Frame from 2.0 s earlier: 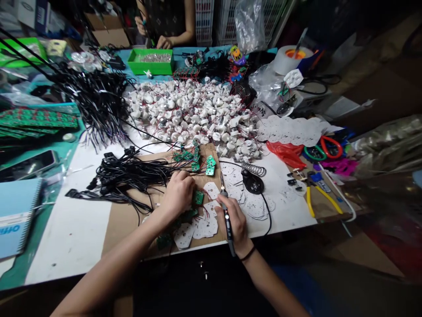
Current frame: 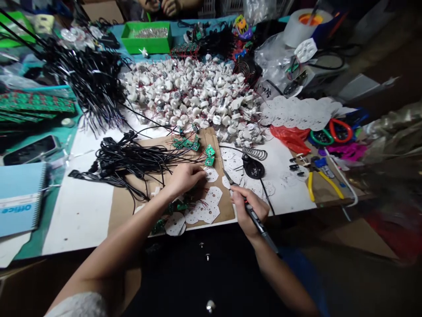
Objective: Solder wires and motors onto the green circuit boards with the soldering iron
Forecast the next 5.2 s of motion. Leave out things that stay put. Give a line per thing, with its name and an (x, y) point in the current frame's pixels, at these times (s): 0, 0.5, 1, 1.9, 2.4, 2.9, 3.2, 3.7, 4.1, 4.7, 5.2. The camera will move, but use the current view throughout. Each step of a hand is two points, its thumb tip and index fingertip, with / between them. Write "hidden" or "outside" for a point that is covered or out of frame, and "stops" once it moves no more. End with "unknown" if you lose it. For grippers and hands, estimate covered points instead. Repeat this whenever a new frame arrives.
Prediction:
soldering iron: (252, 213) (237, 215) (232, 213) (231, 213) (236, 211) (238, 210) (235, 209) (233, 207) (231, 207) (235, 208) (241, 214)
left hand: (205, 172)/(205, 175) (197, 173)/(194, 176) (196, 173)/(195, 177) (196, 174)/(194, 177) (201, 174)/(197, 178) (197, 172)/(199, 176) (196, 175)/(198, 178) (197, 176)/(199, 179) (197, 176)/(198, 180) (196, 176)/(198, 179) (195, 153)/(194, 157)
right hand: (236, 192)/(231, 187) (221, 195)/(216, 191) (218, 196)/(213, 192) (218, 198)/(212, 193) (223, 195)/(218, 190) (224, 194)/(219, 189) (221, 193)/(216, 189) (219, 192)/(214, 189) (217, 194)/(212, 191) (223, 195)/(217, 190) (231, 198)/(224, 193)

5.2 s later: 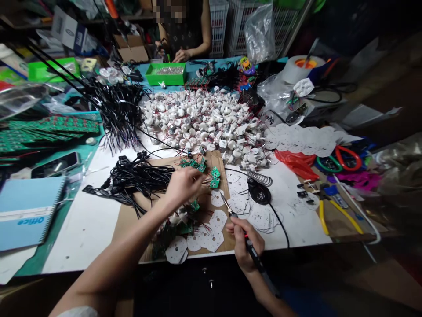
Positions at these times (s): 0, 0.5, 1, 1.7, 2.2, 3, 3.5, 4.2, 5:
small white motor with wires: hidden (188, 145) (195, 149) (189, 182) hidden hidden hidden hidden hidden
left hand: (202, 174)/(201, 178) (193, 149)/(188, 143) (196, 146)/(194, 146) (196, 186)/(194, 188) (201, 187)/(198, 188) (208, 193)/(205, 198) stops

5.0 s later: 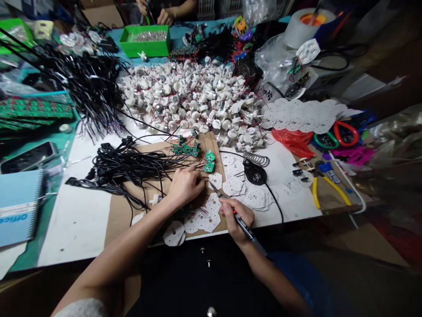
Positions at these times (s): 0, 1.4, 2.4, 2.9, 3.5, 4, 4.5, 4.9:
soldering iron: (239, 220) (242, 224) (231, 200) (230, 199) (257, 222) (260, 225) (296, 223) (289, 212)
white octagonal LED plate: hidden hidden (225, 184) (216, 180) stops
left hand: (202, 179)/(199, 183) (202, 181)/(200, 185) (193, 177)/(195, 181) (193, 172)/(198, 169) (196, 158)/(196, 160) (205, 157)/(201, 159) (199, 162)/(200, 160) (207, 158)/(206, 156)
right hand: (226, 203)/(219, 199) (229, 205)/(224, 200) (224, 190)/(220, 179) (220, 190)/(219, 179) (245, 211)/(243, 204) (248, 213)/(246, 206) (282, 201)/(272, 194) (273, 187)/(266, 183)

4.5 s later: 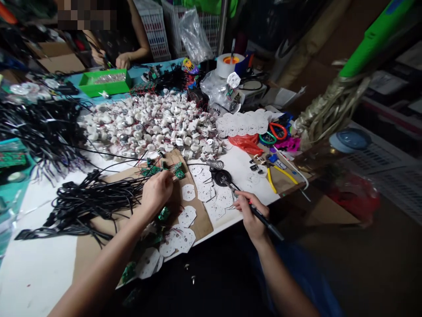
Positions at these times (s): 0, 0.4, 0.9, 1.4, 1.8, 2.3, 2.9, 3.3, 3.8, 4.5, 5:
soldering iron: (255, 210) (249, 203) (248, 201) (251, 202) (225, 221) (221, 220) (210, 213) (183, 194) (187, 196) (198, 216) (206, 218)
white octagonal LED plate: (189, 192) (189, 192) (189, 192) (189, 192) (189, 192) (189, 192) (178, 183) (173, 185) (172, 189) stops
green circuit board with wires: (179, 173) (180, 175) (173, 191) (161, 193) (173, 205) (172, 210) (173, 206) (172, 203) stops
left hand: (171, 179)/(172, 177) (176, 173)/(175, 173) (174, 172)/(171, 176) (176, 176)/(173, 181) (181, 191)/(178, 196) (185, 193)/(182, 198) (173, 190)/(173, 194) (173, 190)/(173, 194) (173, 187)/(174, 191) (173, 193)/(174, 196) (175, 190)/(172, 198)
right hand: (240, 195)/(235, 192) (232, 185)/(229, 184) (231, 184)/(229, 184) (235, 186)/(232, 183) (212, 206)/(206, 203) (209, 207)/(205, 201) (201, 203)/(196, 195) (182, 186)/(171, 174) (187, 190)/(177, 181) (188, 211)/(185, 202) (195, 209)/(189, 200)

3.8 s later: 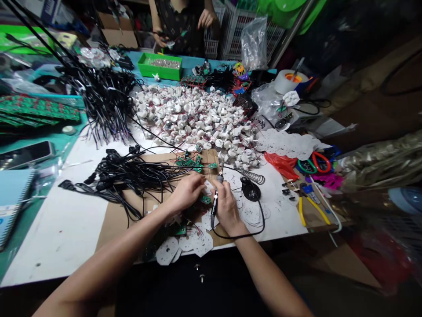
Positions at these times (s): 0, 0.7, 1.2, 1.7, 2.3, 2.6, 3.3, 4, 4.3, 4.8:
soldering iron: (216, 197) (227, 222) (235, 227) (233, 222) (228, 223) (231, 223) (233, 223) (230, 224) (227, 223) (233, 223)
right hand: (216, 191)/(210, 179) (218, 213)/(217, 204) (224, 214)/(220, 203) (221, 207)/(216, 198) (218, 209)/(212, 200) (220, 210)/(215, 200) (222, 210)/(217, 199) (217, 208)/(212, 199) (216, 209)/(209, 201) (222, 209)/(217, 199)

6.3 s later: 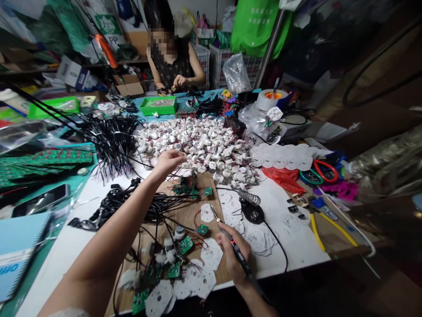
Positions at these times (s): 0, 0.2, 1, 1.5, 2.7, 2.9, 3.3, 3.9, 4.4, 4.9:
small white motor with wires: (182, 156) (188, 156) (182, 159) (186, 206) hidden hidden hidden hidden hidden hidden
left hand: (185, 157)/(184, 161) (190, 158)/(191, 159) (186, 156)/(184, 163) (187, 206)/(190, 206) (198, 208)/(196, 212) (199, 210)/(197, 215) (199, 208)/(198, 213) (199, 210)/(198, 215) (199, 210)/(197, 215) (194, 211)/(197, 202)

